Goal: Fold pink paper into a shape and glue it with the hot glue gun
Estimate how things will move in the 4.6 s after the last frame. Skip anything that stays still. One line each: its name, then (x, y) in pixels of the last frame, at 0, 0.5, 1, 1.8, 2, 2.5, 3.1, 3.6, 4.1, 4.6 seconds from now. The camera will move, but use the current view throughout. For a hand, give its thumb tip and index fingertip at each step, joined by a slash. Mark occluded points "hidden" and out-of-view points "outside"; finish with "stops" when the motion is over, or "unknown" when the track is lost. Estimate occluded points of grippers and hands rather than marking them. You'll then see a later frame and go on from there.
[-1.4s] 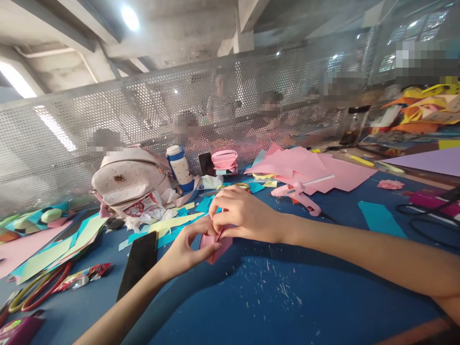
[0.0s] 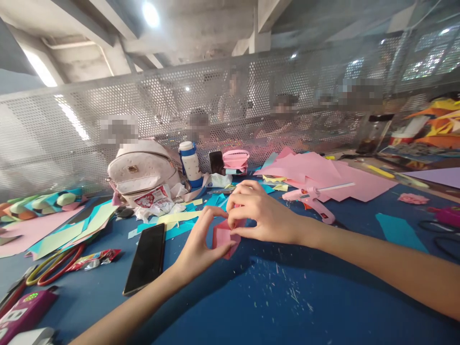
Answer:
folded pink paper: (226, 238) (237, 232) (238, 232) (233, 226) (226, 218) (229, 222) (230, 226) (230, 227) (227, 221) (223, 226)
left hand: (236, 239)/(232, 220) (218, 226)/(225, 211) (216, 223)/(220, 208) (217, 221)/(215, 204) (217, 224)/(213, 207) (216, 226)/(217, 208) (214, 223)/(220, 222) (219, 225)/(225, 224) (221, 225)/(218, 207) (216, 226)/(218, 203)
right hand: (231, 228)/(235, 229) (224, 216)/(229, 215) (226, 218)/(224, 216) (228, 215)/(230, 216) (231, 212)/(232, 215) (229, 220)/(231, 219) (229, 220)/(231, 220) (229, 218)/(231, 218) (232, 216)/(232, 218) (236, 224)/(235, 228)

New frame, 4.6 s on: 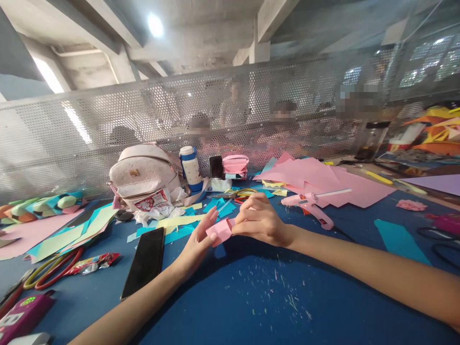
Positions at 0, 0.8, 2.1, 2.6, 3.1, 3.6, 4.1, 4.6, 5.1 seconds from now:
folded pink paper: (221, 231) (219, 227) (219, 217) (217, 226) (217, 226) (218, 226) (223, 227) (223, 226) (222, 231)
left hand: (214, 230)/(217, 208) (212, 226)/(206, 205) (204, 221)/(196, 205) (208, 223)/(200, 206) (217, 226)/(203, 207) (218, 228)/(207, 207) (218, 233)/(217, 215) (214, 231)/(217, 219) (211, 230)/(210, 212)
right hand: (234, 229)/(233, 233) (236, 228)/(233, 220) (233, 236)/(227, 207) (231, 222)/(233, 223) (230, 223)/(232, 225) (229, 224)/(229, 223) (228, 229)/(230, 230) (226, 228)/(227, 228) (225, 234)/(223, 233)

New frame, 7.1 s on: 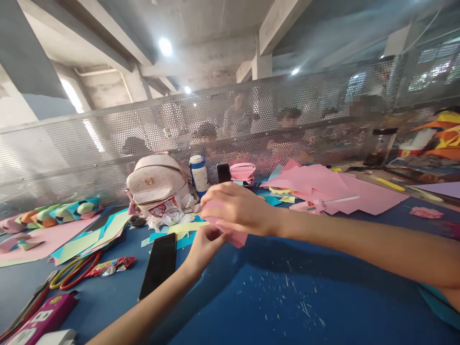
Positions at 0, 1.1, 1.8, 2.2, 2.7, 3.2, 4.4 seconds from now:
folded pink paper: (230, 228) (226, 238) (237, 230) (246, 239) (246, 239) (254, 242) (242, 233)
left hand: (235, 232)/(229, 240) (247, 245)/(245, 248) (237, 243)/(237, 250) (245, 247)/(242, 256) (247, 246)/(244, 255) (246, 251)/(244, 222) (242, 247)/(237, 222)
right hand: (216, 223)/(211, 221) (247, 249)/(246, 245) (248, 242)/(237, 226) (250, 240)/(243, 236) (250, 245)/(250, 240) (250, 231)/(253, 231) (253, 232)/(252, 232)

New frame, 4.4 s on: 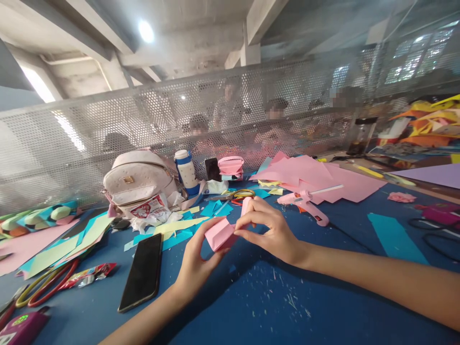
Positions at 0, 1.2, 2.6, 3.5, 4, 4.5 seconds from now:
folded pink paper: (226, 231) (229, 238) (235, 241) (237, 242) (239, 262) (233, 251)
left hand: (227, 245)/(221, 219) (215, 240)/(222, 220) (225, 255)/(232, 254) (226, 259)/(234, 239) (239, 254)/(238, 259) (231, 246)/(235, 249)
right hand: (237, 229)/(236, 229) (235, 235)/(236, 235) (236, 229)/(239, 229) (237, 229)/(239, 229) (237, 248)/(235, 250) (234, 239)/(237, 239)

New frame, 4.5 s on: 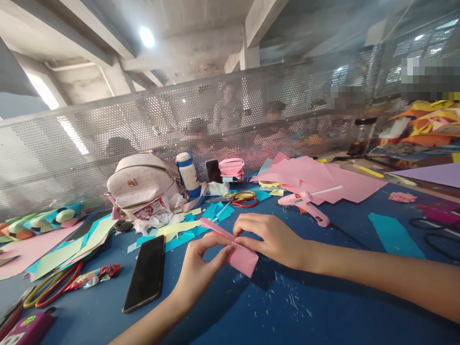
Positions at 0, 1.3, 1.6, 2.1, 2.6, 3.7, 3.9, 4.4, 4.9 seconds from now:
folded pink paper: (234, 251) (230, 250) (231, 250) (229, 255) (227, 273) (230, 247) (224, 236) (229, 225) (227, 244)
left hand: (232, 246)/(236, 249) (222, 237)/(225, 243) (219, 237)/(223, 243) (220, 239)/(232, 241) (229, 253)/(236, 258) (221, 235)/(225, 235) (218, 230)/(194, 199) (204, 221)/(197, 207) (244, 269)/(225, 219)
right hand: (235, 240)/(238, 240) (244, 257)/(228, 222) (249, 272)/(232, 235) (244, 266)/(231, 238) (245, 281)/(227, 251) (247, 256)/(236, 235) (246, 249)/(241, 231) (247, 242)/(250, 225) (247, 277)/(237, 263)

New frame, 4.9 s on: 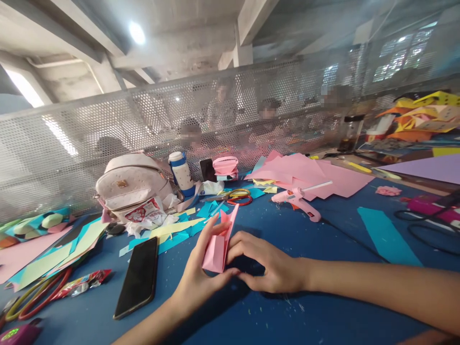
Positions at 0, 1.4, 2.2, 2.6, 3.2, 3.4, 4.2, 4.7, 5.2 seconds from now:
folded pink paper: (219, 243) (230, 250) (235, 250) (237, 250) (248, 245) (247, 242) (244, 261) (244, 260) (241, 259)
left hand: (237, 268)/(217, 218) (222, 253)/(234, 240) (224, 254)/(236, 239) (224, 253)/(237, 237) (227, 255)/(219, 223) (224, 253)/(221, 224) (222, 249)/(226, 235) (220, 248)/(225, 236) (229, 259)/(215, 226)
right hand: (240, 276)/(230, 263) (239, 248)/(242, 246) (236, 242)/(242, 239) (235, 242)/(239, 244) (241, 220)/(244, 223) (243, 218)/(245, 222) (239, 241)/(242, 244) (239, 242)/(244, 243) (299, 231)/(299, 234)

